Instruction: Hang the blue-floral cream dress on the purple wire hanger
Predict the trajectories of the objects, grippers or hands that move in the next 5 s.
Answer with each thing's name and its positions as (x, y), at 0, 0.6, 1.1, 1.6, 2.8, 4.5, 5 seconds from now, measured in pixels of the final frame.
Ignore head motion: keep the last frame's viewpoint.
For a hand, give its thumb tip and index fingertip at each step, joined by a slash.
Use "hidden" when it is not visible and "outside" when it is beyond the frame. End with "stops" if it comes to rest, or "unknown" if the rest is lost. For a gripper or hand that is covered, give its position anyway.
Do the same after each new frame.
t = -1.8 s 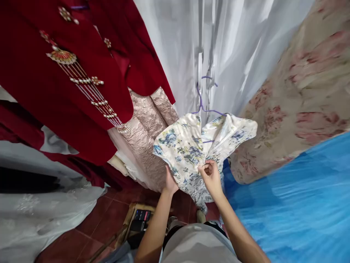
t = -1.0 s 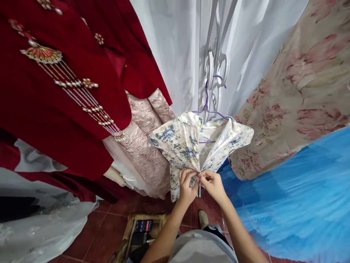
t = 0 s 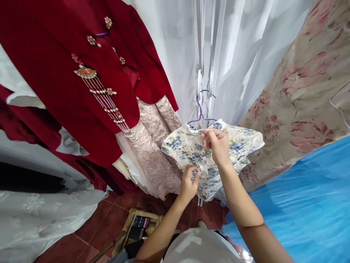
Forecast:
blue-floral cream dress: (207, 155) (203, 156) (194, 153) (200, 161) (211, 174) (197, 156) (196, 158)
left hand: (198, 172)/(199, 172) (196, 130)/(198, 133) (157, 108)/(160, 111) (171, 152)/(174, 157) (185, 177)/(181, 179) (150, 135)/(155, 132) (163, 116)/(167, 111)
right hand: (205, 129)/(203, 138) (199, 134)/(202, 141) (191, 155)/(197, 163) (188, 173)/(190, 165) unknown

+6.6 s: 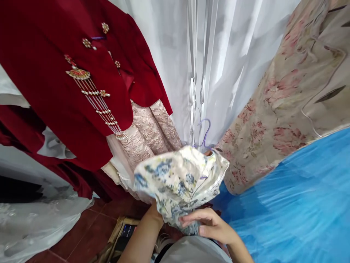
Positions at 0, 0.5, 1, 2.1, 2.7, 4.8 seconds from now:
blue-floral cream dress: hidden hidden (194, 159) (197, 161) (199, 160) (193, 199)
right hand: (197, 233)/(183, 219) (200, 224)/(189, 220) unknown

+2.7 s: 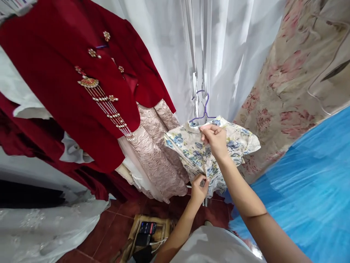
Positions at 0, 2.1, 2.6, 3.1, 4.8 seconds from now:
blue-floral cream dress: (207, 152) (205, 190) (229, 184) (212, 170) hidden
left hand: (207, 178)/(207, 182) (208, 176)/(212, 171) (209, 198)/(209, 195) (172, 169)/(173, 168) unknown
right hand: (201, 127)/(201, 132) (203, 187)/(202, 186) (236, 156)/(238, 161) (229, 139)/(227, 139) (214, 171)/(210, 172)

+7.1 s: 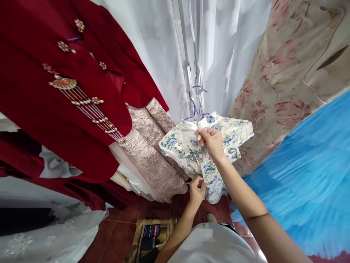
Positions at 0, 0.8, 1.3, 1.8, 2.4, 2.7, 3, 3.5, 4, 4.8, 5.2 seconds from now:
blue-floral cream dress: (203, 152) (209, 156) (200, 146) (200, 160) (225, 186) (236, 183) (211, 174) (191, 163) (190, 167) (188, 163) (186, 160)
left hand: (206, 180)/(204, 186) (197, 128)/(198, 131) (139, 119)/(142, 124) (166, 155)/(171, 156) (214, 189)/(213, 187) (201, 187)/(198, 188) (165, 167)/(163, 167) (170, 137)/(166, 138) (164, 143)/(159, 141) (169, 122)/(169, 126) (161, 125)/(165, 126)
right hand: (198, 126)/(197, 134) (201, 134)/(203, 141) (192, 161)/(199, 167) (190, 172)/(192, 161) (233, 170)/(235, 176) (251, 162)/(251, 165) (230, 150)/(224, 143) (212, 145)/(208, 145) (215, 148)/(209, 145) (210, 151)/(205, 151) (206, 150)/(202, 150)

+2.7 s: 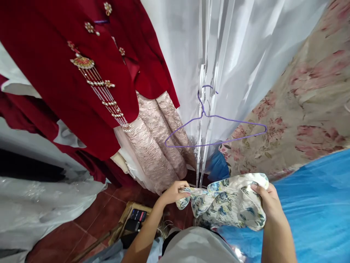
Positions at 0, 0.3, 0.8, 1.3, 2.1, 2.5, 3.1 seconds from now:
blue-floral cream dress: (227, 201) (201, 185) (184, 167) (182, 170) (182, 166) (180, 162) (181, 162)
left hand: (190, 193)/(187, 193) (158, 163)/(157, 163) (169, 135)/(166, 135) (162, 140)/(158, 137) (173, 120)/(172, 123) (165, 121)/(169, 123) (155, 125)/(161, 122)
right hand: (249, 184)/(249, 187) (228, 165)/(224, 156) (211, 154)/(207, 153) (213, 158)/(208, 153) (207, 159)/(202, 158) (203, 158)/(199, 157) (206, 159)/(201, 155)

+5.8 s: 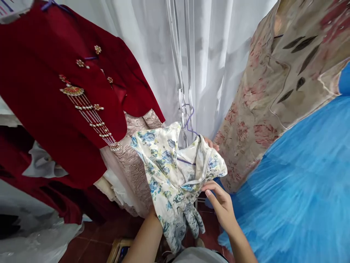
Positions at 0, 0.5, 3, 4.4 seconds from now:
blue-floral cream dress: (171, 179) (186, 165) (185, 157) (197, 170)
right hand: (206, 190)/(201, 192) (186, 180)/(187, 182) (188, 143)/(189, 149) (185, 171)/(186, 176)

